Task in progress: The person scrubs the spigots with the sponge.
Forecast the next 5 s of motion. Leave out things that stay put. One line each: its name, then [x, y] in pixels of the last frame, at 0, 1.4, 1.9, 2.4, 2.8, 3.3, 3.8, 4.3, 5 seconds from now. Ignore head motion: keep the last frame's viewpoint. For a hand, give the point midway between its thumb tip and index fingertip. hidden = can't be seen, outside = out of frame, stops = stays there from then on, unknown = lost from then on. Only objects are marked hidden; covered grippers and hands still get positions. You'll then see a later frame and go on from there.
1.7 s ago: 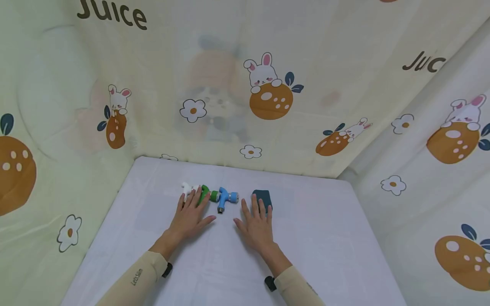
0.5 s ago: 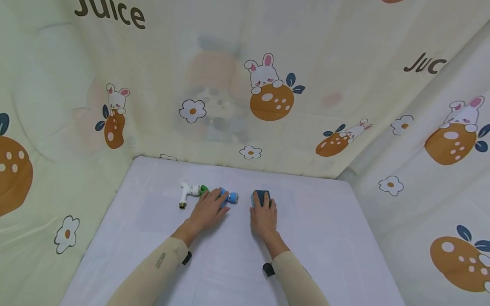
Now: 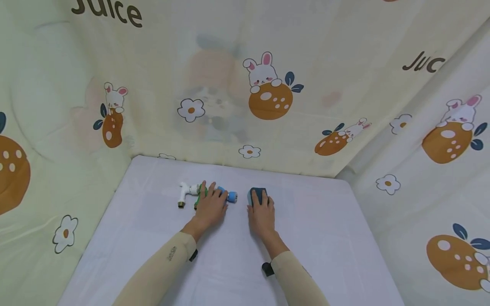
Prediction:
blue spigot: [225, 196] [225, 196] [216, 199] [217, 199] [216, 199] [216, 195] [219, 205] [222, 205] [217, 204]
blue sponge with dark scouring side: [257, 196] [242, 191] [229, 190] [232, 190] [232, 190] [229, 190] [230, 191] [234, 189] [219, 193]
left hand: [236, 197] [235, 187] [232, 192] [235, 194] [235, 194] [231, 190] [232, 190] [234, 192] [223, 185]
right hand: [259, 196] [253, 186] [237, 191] [238, 191] [238, 190] [236, 189] [239, 191] [246, 186] [229, 195]

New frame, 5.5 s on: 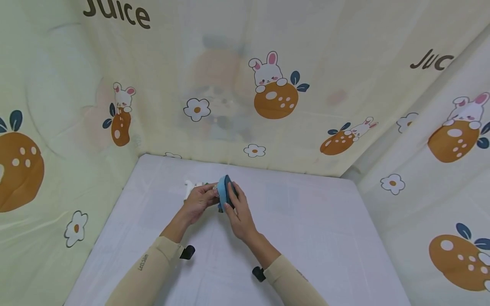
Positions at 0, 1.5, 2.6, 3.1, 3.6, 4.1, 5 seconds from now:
blue sponge with dark scouring side: [225, 191] [236, 189] [224, 194] [223, 191] [221, 189] [223, 188] [233, 186]

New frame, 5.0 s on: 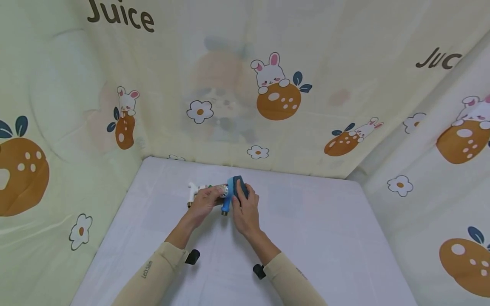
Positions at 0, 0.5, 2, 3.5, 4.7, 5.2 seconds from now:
blue spigot: [226, 197] [220, 193] [220, 192] [224, 202] [217, 204] [216, 188]
blue sponge with dark scouring side: [237, 188] [235, 188] [229, 202] [236, 188] [228, 191] [240, 188]
left hand: [234, 187] [225, 180] [229, 184] [235, 190] [226, 180] [225, 182]
right hand: [244, 186] [244, 188] [235, 200] [244, 189] [235, 194] [246, 189]

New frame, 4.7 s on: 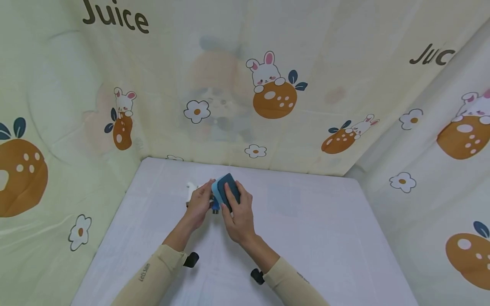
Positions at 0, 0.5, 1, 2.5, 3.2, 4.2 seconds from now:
blue spigot: [215, 203] [214, 187] [216, 190] [218, 193] [221, 193] [219, 177]
blue sponge with dark scouring side: [226, 190] [238, 187] [237, 186] [228, 189] [230, 187] [218, 194]
right hand: [232, 193] [243, 188] [246, 185] [237, 189] [239, 186] [227, 197]

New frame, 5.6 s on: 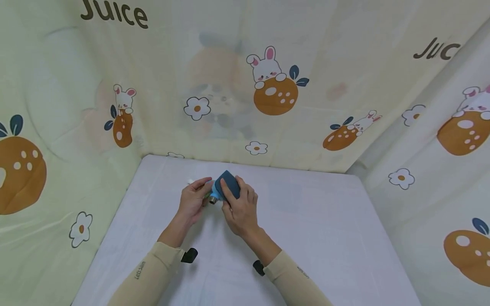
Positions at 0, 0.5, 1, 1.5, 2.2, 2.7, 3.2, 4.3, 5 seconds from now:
blue spigot: [214, 195] [218, 195] [215, 193] [211, 187] [213, 186] [214, 187] [218, 190] [213, 188] [219, 207]
left hand: [222, 179] [224, 183] [222, 182] [216, 177] [220, 177] [224, 181] [228, 184] [223, 181] [235, 195]
right hand: [233, 189] [237, 187] [237, 187] [229, 194] [231, 189] [232, 187] [238, 183] [244, 185] [236, 181]

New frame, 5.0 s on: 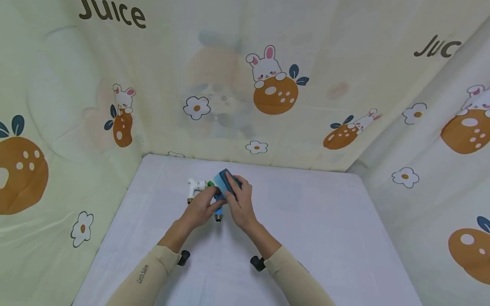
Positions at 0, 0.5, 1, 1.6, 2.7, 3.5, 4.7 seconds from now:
blue spigot: [219, 207] [225, 205] [217, 214] [206, 225] stops
green spigot: [211, 184] [211, 184] [211, 184] [211, 184] [213, 191] [217, 192] [218, 184]
blue sponge with dark scouring side: [225, 181] [235, 180] [236, 183] [234, 186] [233, 187] [236, 187] [226, 188]
left hand: [235, 194] [238, 201] [230, 210] [219, 219] [229, 193] [232, 188] [228, 182]
right hand: [236, 180] [245, 177] [247, 180] [245, 182] [244, 184] [247, 183] [238, 186]

